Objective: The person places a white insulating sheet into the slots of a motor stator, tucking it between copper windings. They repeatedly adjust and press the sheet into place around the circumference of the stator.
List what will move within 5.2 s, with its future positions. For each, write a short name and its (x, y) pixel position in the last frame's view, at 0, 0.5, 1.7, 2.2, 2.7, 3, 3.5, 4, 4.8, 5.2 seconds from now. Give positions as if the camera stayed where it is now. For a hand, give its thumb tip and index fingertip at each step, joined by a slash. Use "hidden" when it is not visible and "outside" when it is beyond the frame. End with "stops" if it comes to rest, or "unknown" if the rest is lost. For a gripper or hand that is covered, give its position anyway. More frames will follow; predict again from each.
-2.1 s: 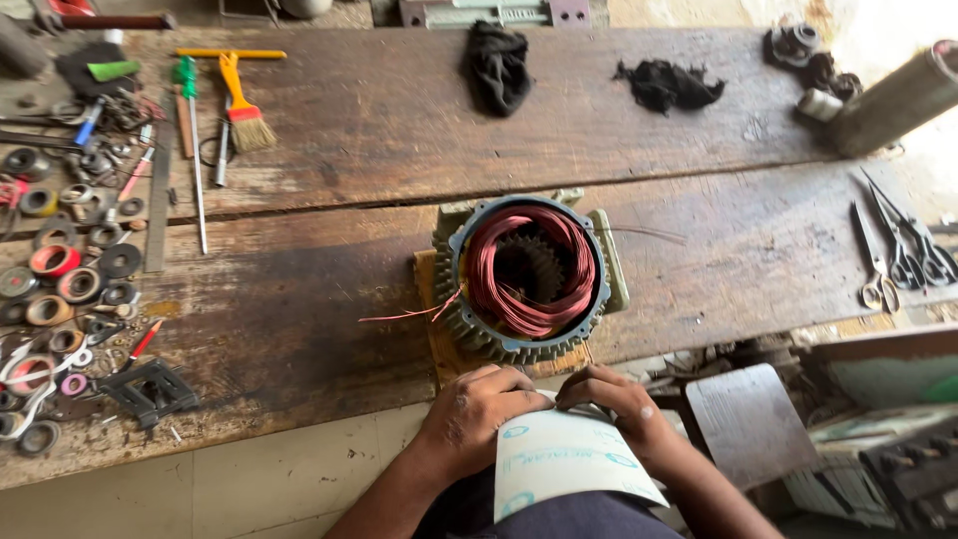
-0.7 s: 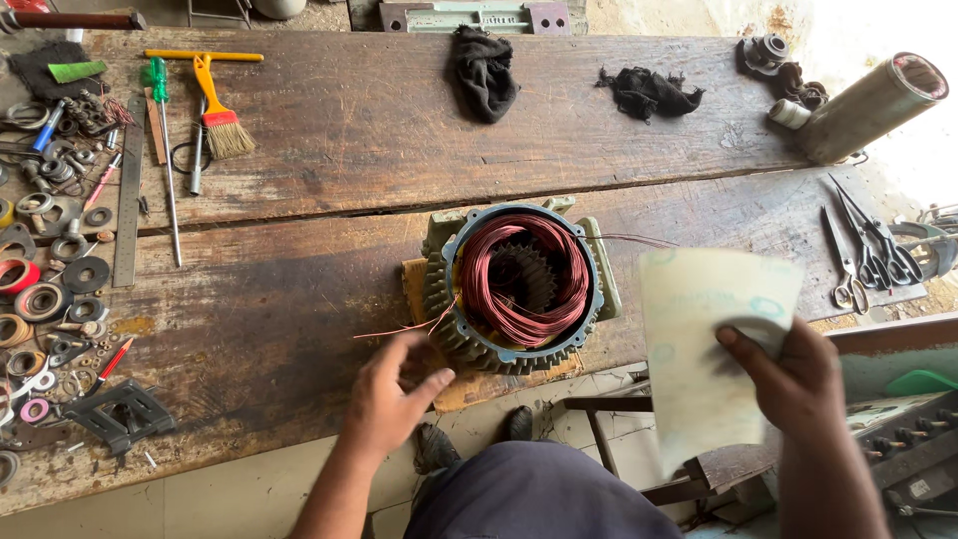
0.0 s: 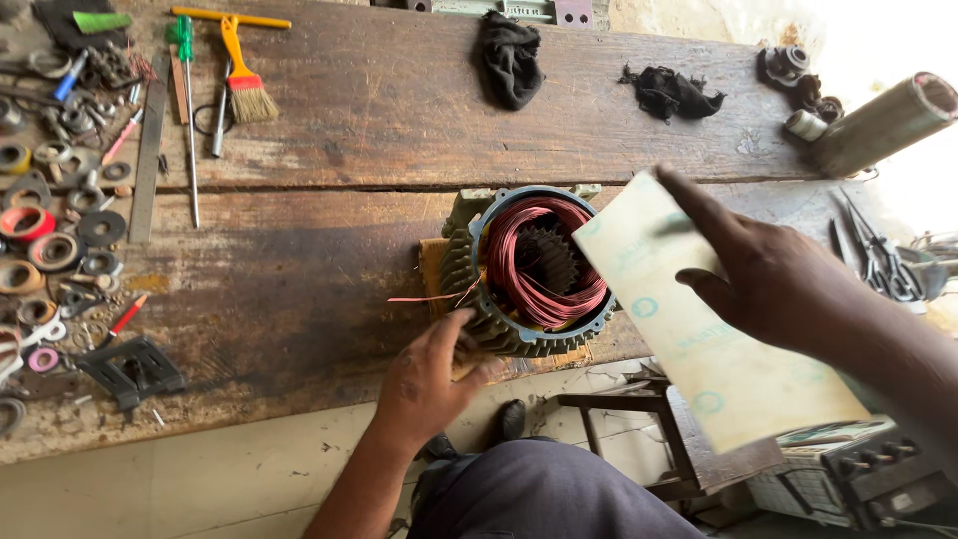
white insulating sheet: (700, 322) (671, 310) (648, 298) (640, 296) (649, 286) (628, 299) (633, 288) (658, 275) (634, 250) (615, 273)
left hand: (500, 364)/(475, 316) (611, 376)/(588, 298) (596, 287)/(572, 232) (594, 277)/(571, 242) (590, 277)/(582, 263) (525, 195)/(517, 173) (414, 190)/(414, 176) (553, 218)/(543, 201) (528, 210)/(510, 204) (500, 212)/(488, 203)
right hand: (675, 279)/(661, 180) (635, 242)/(609, 220) (611, 220)/(576, 200) (598, 218)/(566, 196) (599, 217)/(561, 187) (589, 215)/(580, 188) (578, 213)/(569, 197) (583, 210)/(571, 201) (558, 200)/(548, 192) (548, 211)/(538, 199)

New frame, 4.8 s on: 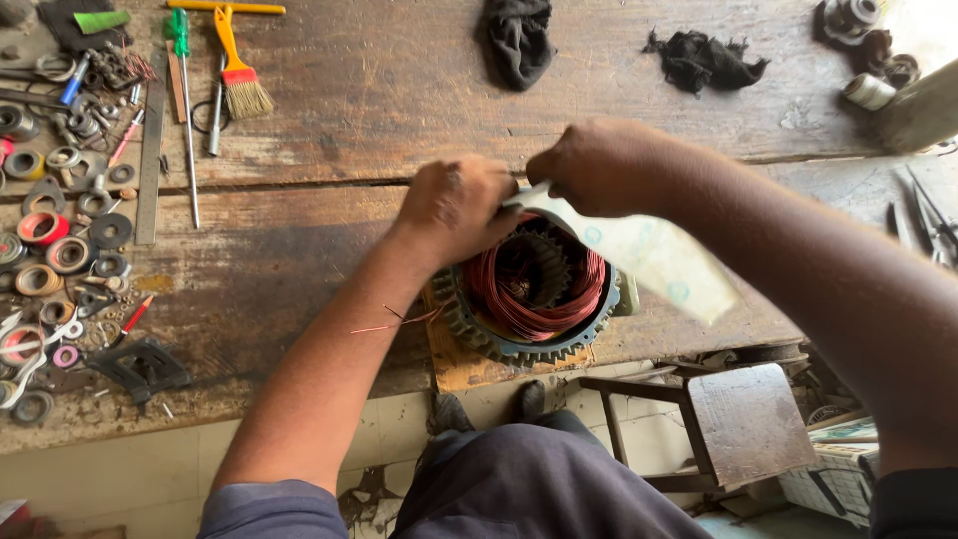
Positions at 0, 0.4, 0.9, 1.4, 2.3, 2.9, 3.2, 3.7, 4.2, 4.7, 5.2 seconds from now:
white insulating sheet: (636, 252) (615, 275) (599, 282) (594, 291) (570, 293) (547, 278) (547, 276) (577, 280) (551, 289) (544, 290) (542, 281)
left hand: (520, 208)/(502, 201) (489, 211)/(478, 201) (488, 212)/(484, 202) (474, 215)/(475, 209) (451, 244)/(447, 231) (442, 245)/(436, 230) (436, 244)/(422, 236) (462, 227)/(453, 218) (453, 229)/(447, 223) (447, 244)/(442, 233) (438, 249)/(432, 238)
right hand: (554, 196)/(544, 186) (543, 208)/(534, 194) (553, 210)/(548, 209) (553, 217)/(548, 206) (506, 210)/(501, 204) (481, 206)/(465, 193) (478, 199)/(468, 190) (543, 209)/(541, 198) (552, 226)/(545, 221) (520, 206)/(528, 203) (509, 207)/(511, 193)

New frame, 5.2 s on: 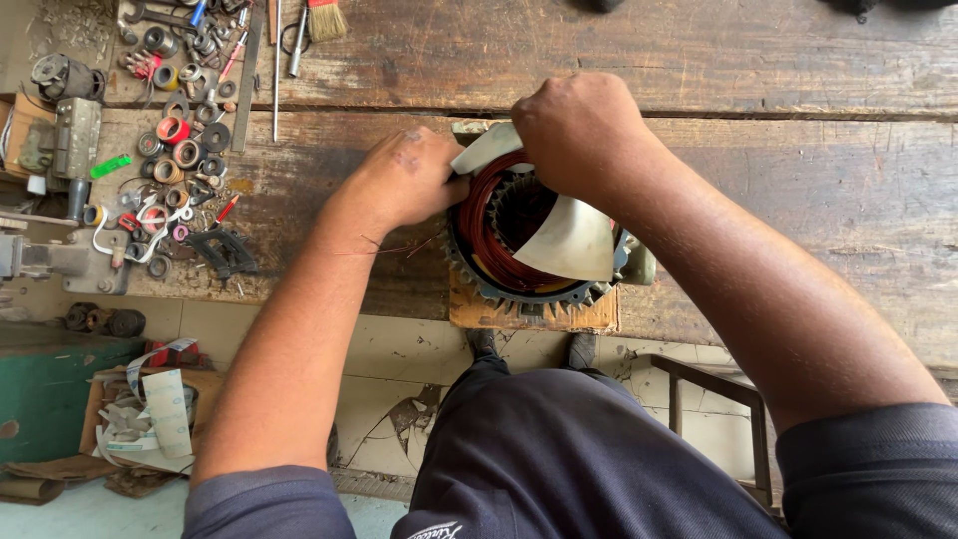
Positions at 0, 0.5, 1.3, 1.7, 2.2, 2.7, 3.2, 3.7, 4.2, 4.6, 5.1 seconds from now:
white insulating sheet: (572, 234) (577, 218) (566, 212) (553, 214) (569, 225) (566, 223) (581, 217) (585, 208) (595, 203) (609, 209) (633, 223)
left hand: (464, 184)/(462, 172) (468, 184)/(467, 169) (457, 173)/(456, 128) (450, 156)/(441, 142) (466, 142)/(470, 133) (465, 120)/(477, 107) (469, 125)/(476, 115) (477, 150)/(474, 138) (445, 158)/(417, 146) (295, 292)/(286, 273) (368, 304)/(369, 291)
right hand: (547, 146)/(552, 130) (542, 151)/(542, 130) (544, 135)/(543, 125) (548, 134)/(547, 129) (566, 146)/(575, 141) (518, 133)/(531, 116) (532, 128)/(536, 113) (533, 148)/(562, 108) (545, 131)/(551, 103) (528, 129)/(516, 117) (552, 136)/(533, 128)

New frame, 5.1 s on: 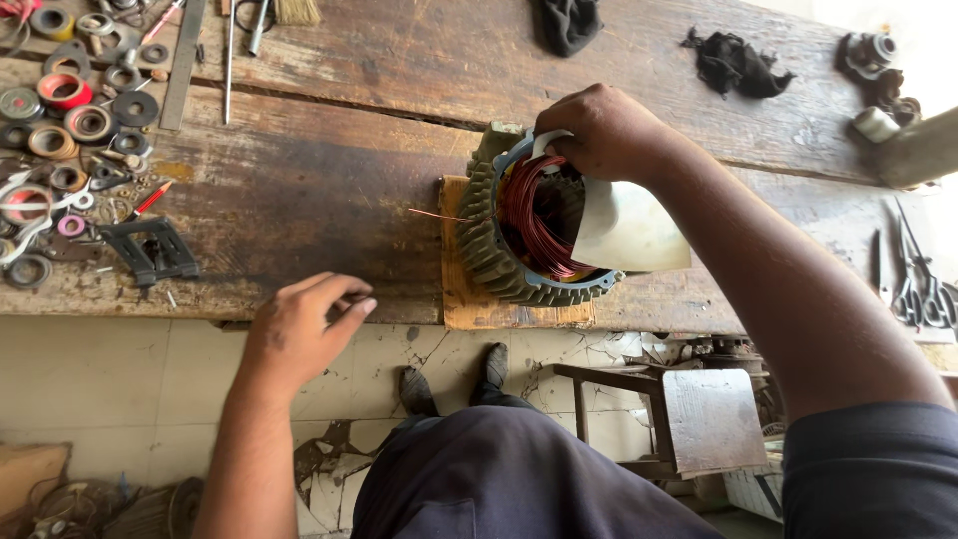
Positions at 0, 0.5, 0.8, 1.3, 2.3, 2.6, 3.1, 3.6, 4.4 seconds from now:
white insulating sheet: (626, 222) (621, 211) (608, 188) (595, 184) (568, 208) (563, 209) (556, 209) (561, 212) (570, 206)
left hand: (368, 304)/(364, 291) (412, 313)/(406, 298) (382, 334)/(374, 320) (553, 141)/(523, 67) (512, 139)/(498, 125) (505, 141)/(492, 129) (507, 133)/(487, 128) (503, 143)/(491, 126) (495, 147)/(481, 131)
right hand: (556, 147)/(540, 138) (578, 152)/(574, 107) (617, 151)/(617, 114) (622, 169)/(625, 133) (552, 143)/(551, 126) (544, 143)/(545, 124) (544, 145)/(543, 129) (552, 137)/(549, 125) (532, 149)/(541, 121)

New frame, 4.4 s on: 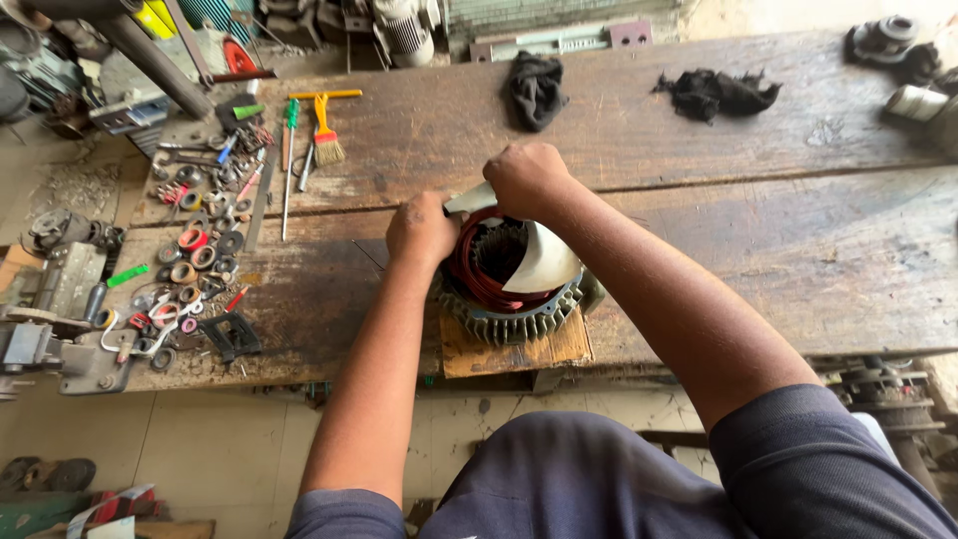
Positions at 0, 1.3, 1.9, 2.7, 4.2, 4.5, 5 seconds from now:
white insulating sheet: (545, 253) (594, 281) (611, 306) (613, 233) (575, 208) (577, 233) (546, 253)
left hand: (466, 217)/(456, 207) (480, 213)/(472, 203) (462, 217)/(457, 226) (533, 264)/(508, 228) (452, 234)/(443, 227) (443, 237)/(447, 242) (426, 254)/(430, 257)
right hand: (499, 212)/(502, 188) (513, 227)/(518, 223) (522, 265)/(512, 249) (535, 202)/(534, 188) (497, 189)/(495, 184) (503, 194)/(506, 195) (485, 214)/(490, 208)

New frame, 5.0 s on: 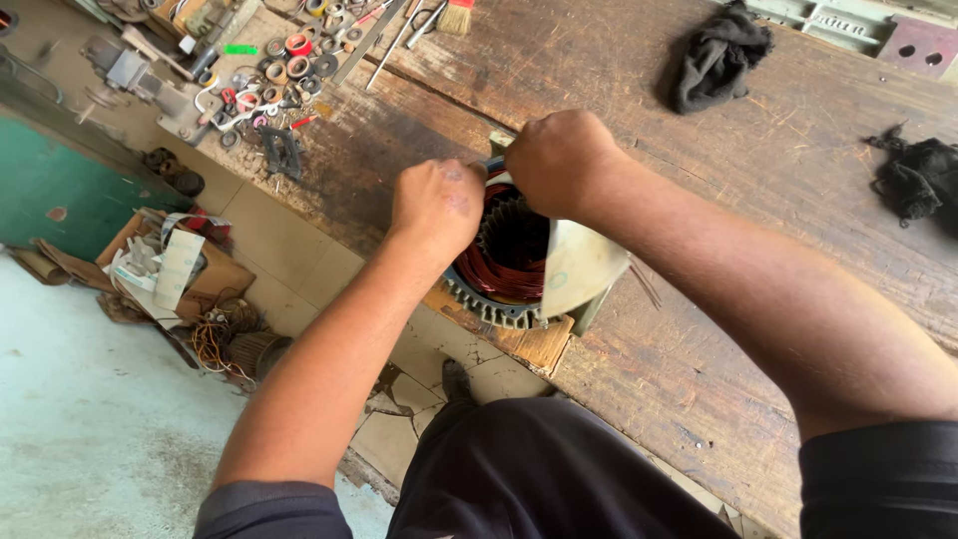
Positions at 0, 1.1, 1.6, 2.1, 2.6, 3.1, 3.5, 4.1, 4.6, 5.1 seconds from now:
white insulating sheet: (576, 258) (600, 231) (592, 247) (569, 257) (568, 249) (555, 258) (555, 251) (553, 251) (547, 253) (555, 239)
left hand: (462, 185)/(467, 189) (472, 186)/(463, 174) (478, 191)/(471, 177) (478, 197)/(472, 188) (467, 205)/(457, 198) (467, 207)/(447, 205) (456, 205)/(435, 209) (457, 199)/(446, 198) (455, 203)/(440, 207) (456, 274)/(430, 245)
right hand: (539, 181)/(551, 177) (554, 162)/(555, 154) (556, 174)/(554, 168) (544, 185)/(534, 171) (527, 179)/(516, 160) (521, 191)/(510, 165) (519, 189)/(514, 165) (530, 179)/(512, 167) (518, 189)/(507, 167) (571, 151)/(563, 141)

